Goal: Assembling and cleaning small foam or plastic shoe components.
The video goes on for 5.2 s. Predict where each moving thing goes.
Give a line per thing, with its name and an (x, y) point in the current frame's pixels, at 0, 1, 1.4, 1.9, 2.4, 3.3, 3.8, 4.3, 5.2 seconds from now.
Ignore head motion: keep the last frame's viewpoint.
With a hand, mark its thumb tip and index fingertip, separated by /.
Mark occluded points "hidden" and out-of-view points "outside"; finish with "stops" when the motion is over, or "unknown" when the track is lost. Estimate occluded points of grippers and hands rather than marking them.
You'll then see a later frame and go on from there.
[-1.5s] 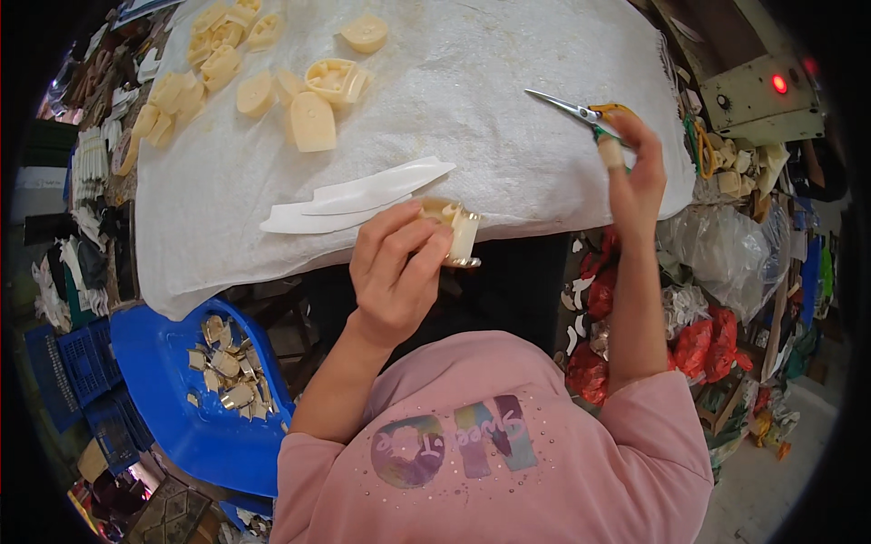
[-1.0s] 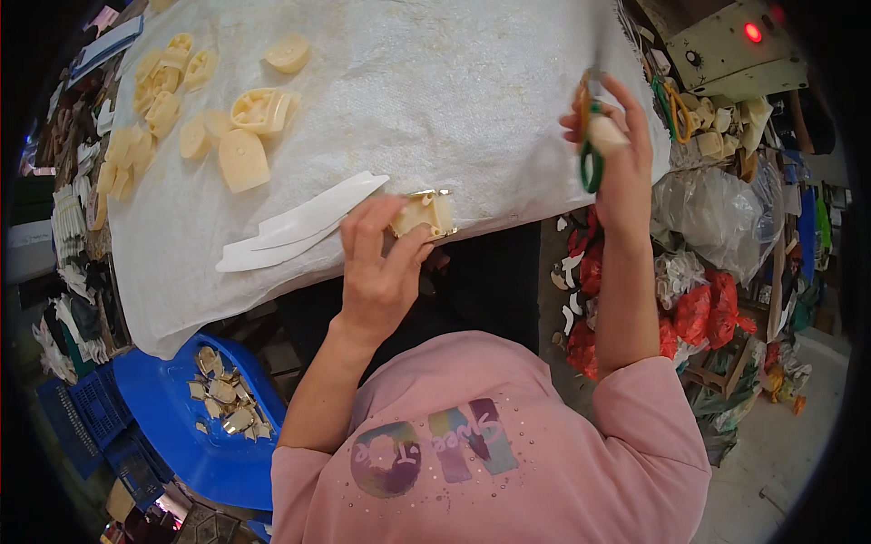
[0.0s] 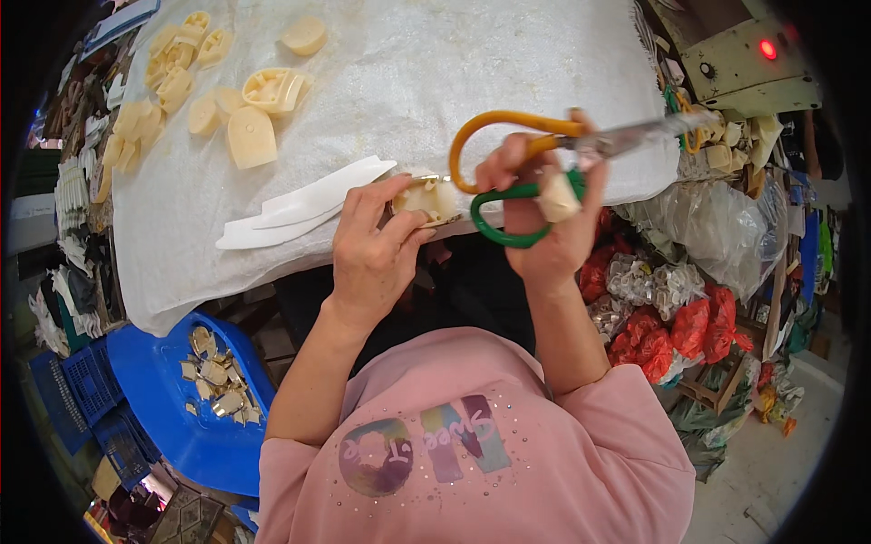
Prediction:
scissors with green and yellow handles: (561, 150) (526, 139) (567, 134) (565, 92) (572, 98) stops
gold-wrapped cream plastic heel: (426, 201) (417, 200) (432, 201) (316, 257) (194, 395) hidden hidden hidden hidden
cream plastic heel block: (250, 137) (250, 137) (250, 137) (250, 137) (250, 137) (250, 137) (252, 140) (370, 103) (350, 291)
curved strip with white backing and gold face: (324, 193) (324, 193) (324, 193) (324, 193) (324, 193) (275, 226) (214, 236) (220, 241) (289, 266)
left hand: (421, 233)/(420, 217) (413, 228)/(414, 219) (422, 228)/(418, 218) (324, 293)/(307, 280) (197, 386)/(180, 388) (283, 269)/(288, 233) (195, 255)/(214, 207) (202, 258)/(218, 214) (291, 272)/(328, 215)
right hand: (549, 172)/(572, 110) (507, 151)/(527, 102) (549, 144)/(573, 94) (572, 111)/(578, 81) (364, 206)/(337, 187) (335, 203)/(317, 197) (284, 158)/(254, 166) (394, 107)/(356, 75) (389, 263)/(362, 277)

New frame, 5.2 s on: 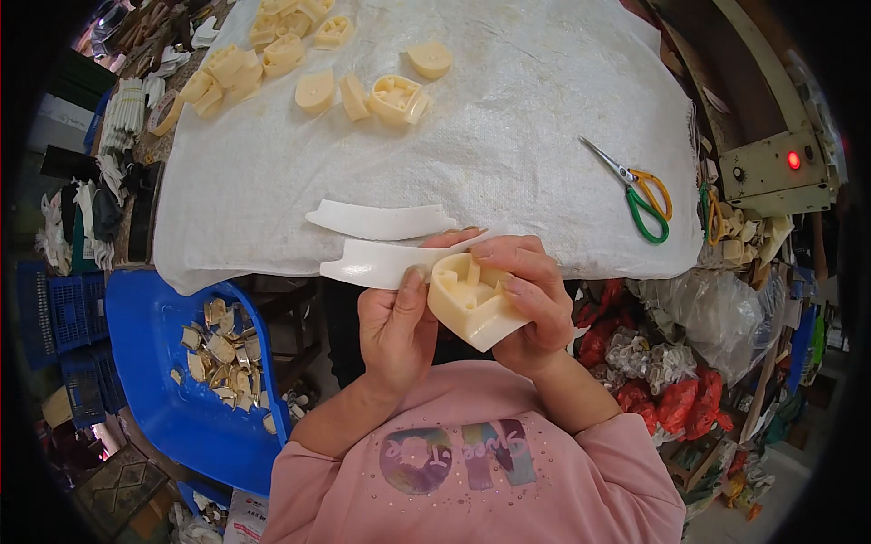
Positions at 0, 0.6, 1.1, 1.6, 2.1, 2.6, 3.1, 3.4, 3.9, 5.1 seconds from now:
cream plastic heel block: (476, 298) (478, 282) (451, 270) (459, 275) (457, 281) (452, 287) (462, 279) (460, 289) (467, 297) (480, 291)
curved strip with white backing and gold face: (397, 264) (405, 276) (412, 268) (433, 278) (435, 287) (434, 306) (440, 284) (439, 289) (447, 289) (455, 311)
left hand: (413, 269)/(453, 230) (422, 286)/(452, 243) (407, 273)/(418, 259) (431, 283)/(436, 265) (427, 282)/(463, 266) (446, 288)/(467, 285) (447, 309)/(433, 286) (437, 299)/(431, 298) (453, 297)/(446, 291) (474, 325)/(464, 303)
right hand: (495, 285)/(499, 288) (490, 278)/(503, 268) (486, 299)/(460, 274) (484, 303)/(467, 287) (479, 300)/(461, 285) (476, 315)/(459, 302) (482, 305)/(467, 284) (487, 312)/(467, 288) (487, 313)/(473, 291) (495, 310)/(484, 293)

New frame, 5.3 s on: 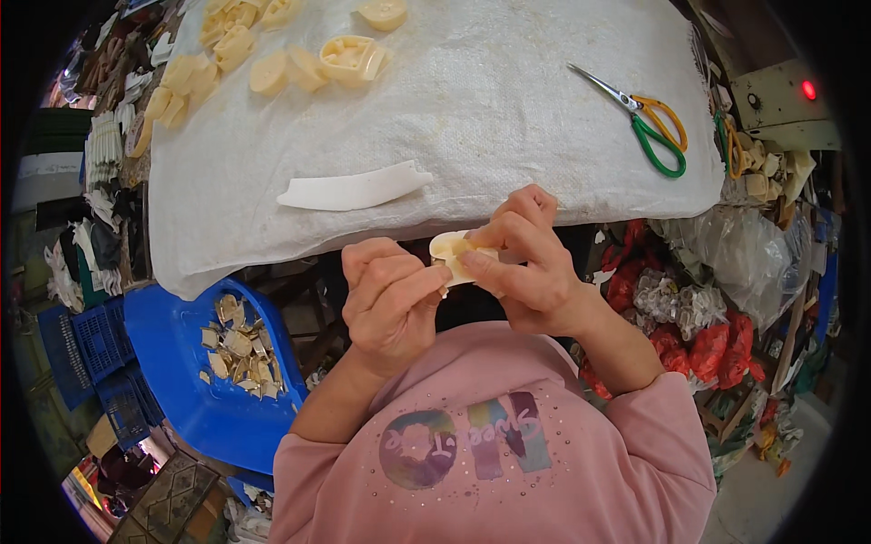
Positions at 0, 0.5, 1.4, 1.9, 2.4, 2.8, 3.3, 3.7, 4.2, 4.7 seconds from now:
cream plastic heel block: (457, 257) (414, 230) (465, 256) (464, 262) (469, 258) (481, 261) (490, 258) (474, 253) (484, 264) (472, 247)
curved strip with white backing and gold face: (442, 279) (436, 199) (489, 242) (491, 264) (496, 277) (485, 252) (495, 241) (492, 238) (494, 246) (491, 232)
left hand: (454, 280)/(448, 269) (406, 251)/(399, 251) (463, 291)/(463, 293) (460, 277)/(451, 282) (459, 274)/(457, 279) (479, 279)/(459, 264) (484, 263)/(472, 251) (455, 242)/(448, 241) (469, 255)/(461, 248) (458, 241)/(447, 236)
right hand: (483, 283)/(463, 268) (494, 298)/(469, 245) (519, 254)/(488, 244) (511, 241)/(476, 205) (480, 260)/(455, 200) (498, 262)/(485, 245) (494, 241)/(504, 228) (524, 227)/(531, 196) (509, 253)/(502, 240) (550, 206)/(535, 171)

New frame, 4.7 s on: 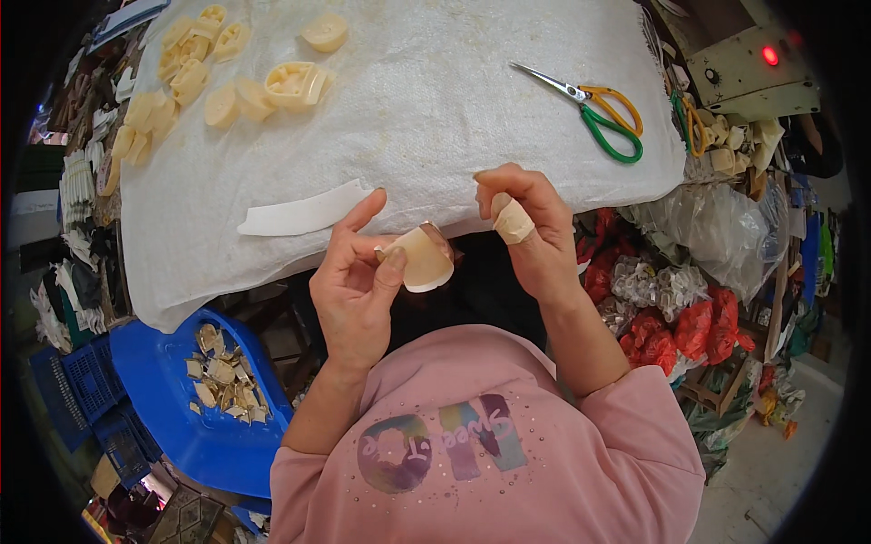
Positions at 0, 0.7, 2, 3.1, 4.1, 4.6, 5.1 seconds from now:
cream plastic heel block: (421, 258) (401, 254) (393, 255) (413, 252) (397, 276) (420, 289) (392, 260)
curved strip with white backing and gold face: (438, 242) (439, 274) (434, 267) (420, 308) (377, 242) (400, 265) (380, 226)
left hand: (405, 254)/(396, 250) (391, 279)/(406, 288) (400, 279)/(411, 294) (421, 285)/(425, 297) (361, 245)/(391, 213) (366, 250)/(393, 197) (346, 238)/(371, 202)
right hand: (492, 210)/(475, 177) (457, 254)/(412, 204) (447, 265)/(433, 289) (432, 295)/(406, 211) (408, 300)/(399, 229) (404, 238)/(384, 247) (415, 259)/(387, 216)

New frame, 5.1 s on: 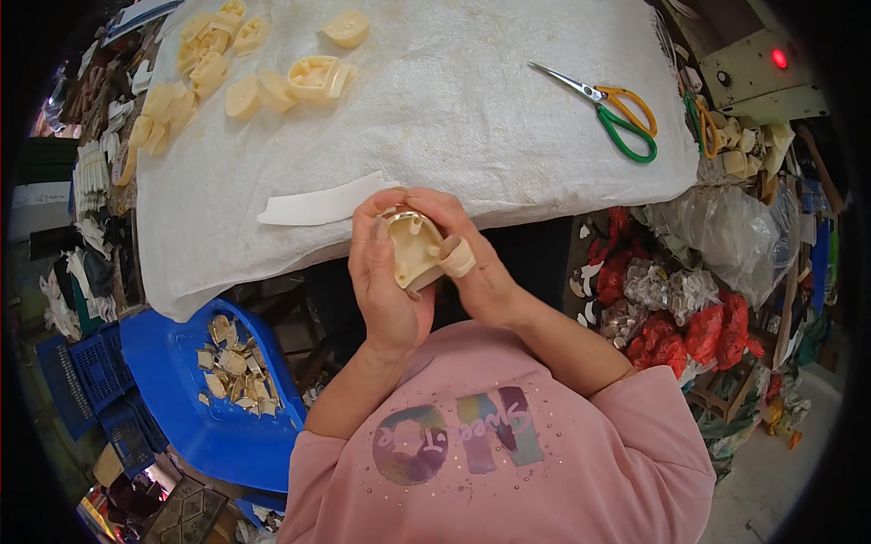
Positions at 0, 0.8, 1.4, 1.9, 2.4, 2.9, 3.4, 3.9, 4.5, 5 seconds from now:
cream plastic heel block: (414, 249) (419, 252) (422, 244) (440, 252) (443, 258) (439, 240) (425, 229) (463, 235) (452, 245) (427, 206)
curved strip with white backing and gold face: (403, 215) (392, 247) (416, 229) (440, 221) (427, 228) (443, 200) (436, 191) (439, 224) (432, 239) (426, 183)
left hand: (368, 226)/(393, 192) (415, 270)/(393, 201) (438, 285)/(378, 189) (426, 267)/(424, 212) (448, 269)/(418, 232) (444, 253)/(422, 213) (447, 251)/(377, 184) (421, 267)/(411, 236) (437, 263)/(431, 261) (415, 233)/(429, 225)
right hand: (436, 249)/(409, 205) (425, 304)/(405, 221) (426, 257)/(421, 210) (452, 199)/(444, 214) (465, 218)/(447, 231) (464, 212)/(435, 198) (467, 221)/(443, 175) (470, 197)/(450, 187) (451, 209)/(443, 221) (586, 155)/(580, 136)

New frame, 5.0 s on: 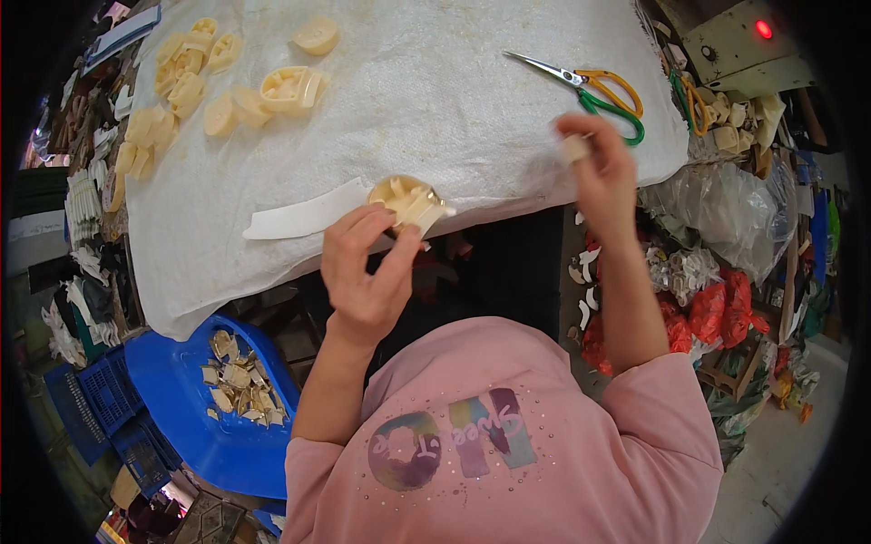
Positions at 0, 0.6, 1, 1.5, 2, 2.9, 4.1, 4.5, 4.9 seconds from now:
scissors with green and yellow handles: (587, 88) (575, 182) (516, 265) (507, 256) (581, 220) (600, 120) (608, 126) (590, 97) (578, 98)
cream plastic heel block: (408, 208) (430, 190) (425, 191) (425, 193) (428, 192) (425, 191) (432, 186) (373, 225) (286, 267)
curved strip with white backing and gold face: (406, 185) (432, 171) (428, 171) (427, 172) (431, 171) (426, 170) (432, 165) (362, 202) (299, 287)
left hand: (400, 236)/(411, 228) (416, 225)/(424, 207) (414, 223)/(419, 209) (416, 222)/(419, 209) (417, 223)/(419, 209) (417, 227)/(417, 211) (424, 218)/(428, 208) (391, 252)/(373, 249) (310, 299)/(292, 298)
right hand: (571, 142)/(564, 123) (561, 223)/(571, 157) (500, 299)/(493, 261) (488, 292)/(482, 259) (564, 281)/(566, 198) (564, 137)/(565, 80) (580, 123)/(571, 84) (587, 108)/(585, 77) (558, 99)/(552, 65)

